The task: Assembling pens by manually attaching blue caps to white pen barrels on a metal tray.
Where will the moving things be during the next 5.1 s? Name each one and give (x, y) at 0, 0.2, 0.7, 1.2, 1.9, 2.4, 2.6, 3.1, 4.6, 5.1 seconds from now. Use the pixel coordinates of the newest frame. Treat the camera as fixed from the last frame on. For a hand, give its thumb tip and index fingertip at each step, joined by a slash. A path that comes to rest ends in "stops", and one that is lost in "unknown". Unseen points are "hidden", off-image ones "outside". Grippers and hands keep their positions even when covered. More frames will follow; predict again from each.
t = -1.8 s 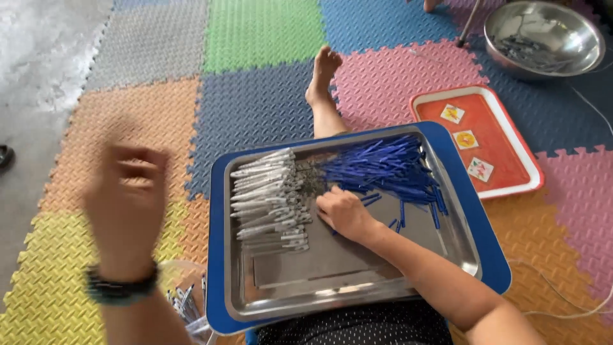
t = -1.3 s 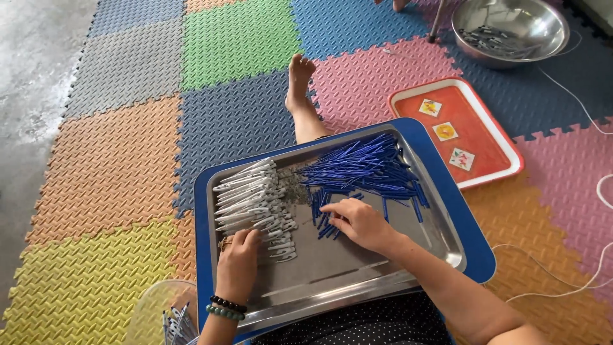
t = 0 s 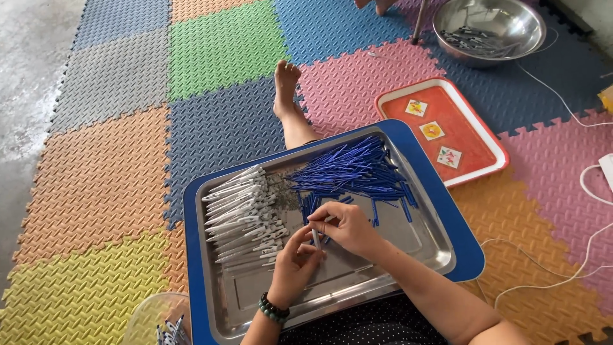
left hand: (321, 257)/(312, 227) (319, 258)/(313, 231) (308, 249)/(297, 219) (309, 250)/(299, 219) (313, 254)/(309, 223) (315, 257)/(310, 227) (309, 250)/(300, 218) (316, 256)/(310, 228) (308, 248)/(311, 237) (306, 246)/(311, 238)
right hand: (315, 227)/(309, 221) (314, 230)/(312, 227) (359, 179)/(356, 175) (345, 181)/(340, 182) (318, 216)/(317, 213) (308, 225)/(302, 226) (332, 201)/(332, 198) (325, 212)/(322, 198) (323, 201)/(321, 201) (320, 209)/(322, 213)

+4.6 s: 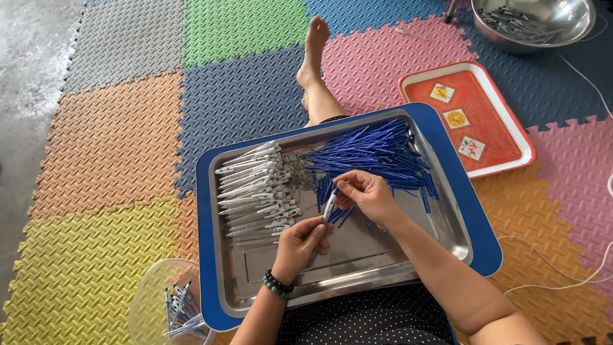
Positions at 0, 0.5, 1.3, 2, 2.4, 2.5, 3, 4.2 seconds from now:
white pen barrel: (327, 215) (327, 216) (328, 217) (331, 217) (333, 219) (331, 217) (162, 279) hidden
blue pen cap: (335, 191) (335, 195) (336, 195) hidden hidden hidden (164, 263) hidden
left hand: (320, 229)/(324, 219) (319, 227)/(324, 219) (323, 228)/(329, 222) (325, 233)/(329, 226) (327, 235)/(331, 226) (326, 234)/(330, 225) (161, 275)/(155, 269) (268, 248)/(266, 240)
right hand: (340, 183)/(337, 183) (336, 190)/(337, 195) (338, 194)/(333, 196) (340, 196)/(340, 203) (340, 193)/(347, 207) (338, 191)/(345, 205) (297, 194)/(296, 192) (320, 205)/(311, 200)

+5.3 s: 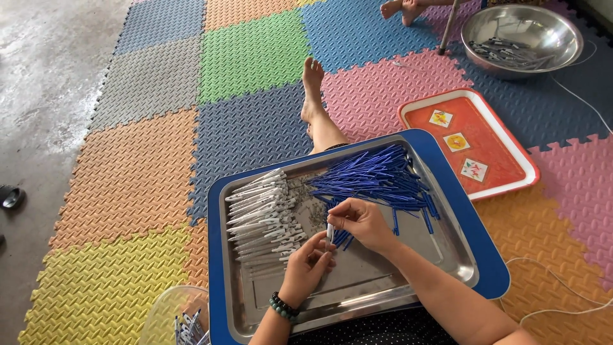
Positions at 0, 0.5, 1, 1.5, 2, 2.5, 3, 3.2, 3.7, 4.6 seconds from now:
white pen barrel: (329, 239) (330, 239) (330, 241) (324, 242) (319, 241) (309, 235) (303, 235) (301, 236) (316, 245) (318, 248)
left hand: (328, 257)/(327, 233) (328, 259)/(327, 234) (329, 259)/(327, 233) (325, 255)/(322, 231) (321, 253)/(319, 235) (309, 243)/(310, 223) (303, 241)/(301, 221) (299, 238)/(296, 220) (317, 251)/(312, 227) (321, 252)/(314, 221)
right hand: (332, 222)/(331, 216) (333, 224)/(331, 218) (334, 225)/(331, 222) (347, 230)/(338, 215) (359, 211)/(349, 181) (373, 194)/(372, 192) (371, 194)/(375, 192) (377, 200)/(380, 196) (381, 208)/(387, 198) (388, 204)/(391, 205)

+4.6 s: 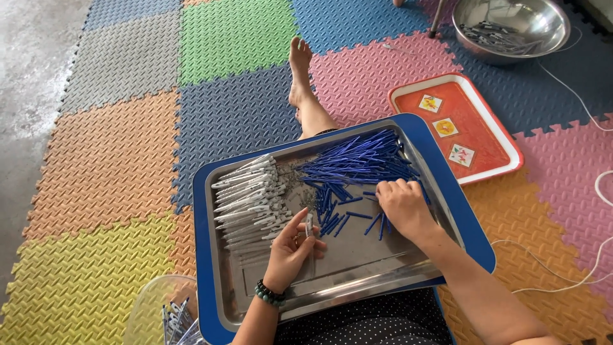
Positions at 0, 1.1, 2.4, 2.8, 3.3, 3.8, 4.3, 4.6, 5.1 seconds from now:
white pen barrel: (310, 236) (321, 251) (318, 243) (318, 242) (319, 242) (323, 247) (322, 245) (323, 243) (323, 240)
left hand: (313, 240)/(307, 209) (325, 256)/(328, 227) (321, 248)/(317, 216) (321, 249)/(317, 216) (321, 250)/(318, 218) (327, 255)/(330, 232) (325, 250)/(329, 233) stops
right hand: (380, 191)/(383, 192) (361, 207)/(348, 204) (341, 212)/(327, 208) (336, 218)/(331, 213) (334, 224)/(325, 219) (333, 228)/(326, 211) (328, 224)/(324, 198) (327, 223)/(322, 198) (328, 223)/(323, 205)

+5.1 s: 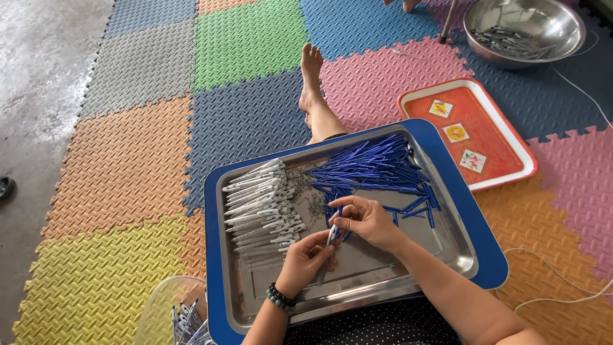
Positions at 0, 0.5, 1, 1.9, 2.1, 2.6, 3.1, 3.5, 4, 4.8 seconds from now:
white pen barrel: (330, 241) (334, 228) (332, 230) (334, 228) (334, 229) (334, 231) (331, 231) (330, 234) (327, 233) (203, 268)
blue pen cap: (338, 214) (343, 205) (342, 209) hidden hidden hidden hidden hidden hidden (196, 254)
left hand: (332, 250)/(335, 233) (325, 247)/(331, 238) (324, 245)/(330, 238) (328, 248)/(335, 237) (328, 249)/(333, 235) (329, 250)/(335, 230) (328, 247)/(332, 231) (326, 247)/(332, 232) (324, 240)/(332, 229) (203, 278)/(213, 260)
right hand: (336, 224)/(330, 206) (348, 199)/(343, 198) (344, 207)/(338, 206) (343, 205)/(342, 205) (341, 208)/(343, 210) (341, 211)/(344, 213) (340, 212)/(339, 209) (336, 217)/(342, 221) (336, 220)/(336, 218) (323, 223)/(316, 217)

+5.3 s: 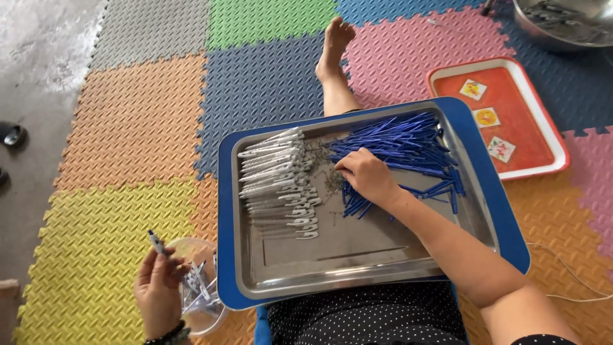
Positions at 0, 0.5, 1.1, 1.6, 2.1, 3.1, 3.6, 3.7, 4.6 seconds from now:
white pen barrel: (161, 249) (178, 246) hidden hidden hidden hidden hidden hidden hidden
blue pen cap: (151, 234) (179, 236) hidden hidden hidden hidden hidden hidden hidden
left hand: (159, 259)/(161, 246) (179, 253)/(178, 248) (220, 244)/(203, 257) (211, 274)/(204, 277) (211, 256)/(205, 260) (354, 208)/(352, 184) (352, 216)/(352, 194) (352, 217)/(353, 195) (341, 210)/(338, 181)
right hand: (342, 172)/(338, 169) (364, 153)/(364, 152) (349, 162)/(349, 158) (309, 200)/(312, 198) (338, 207)/(335, 199) (362, 184)/(360, 178) (360, 189)/(359, 183) (358, 190)/(358, 185) (391, 161)/(387, 150)

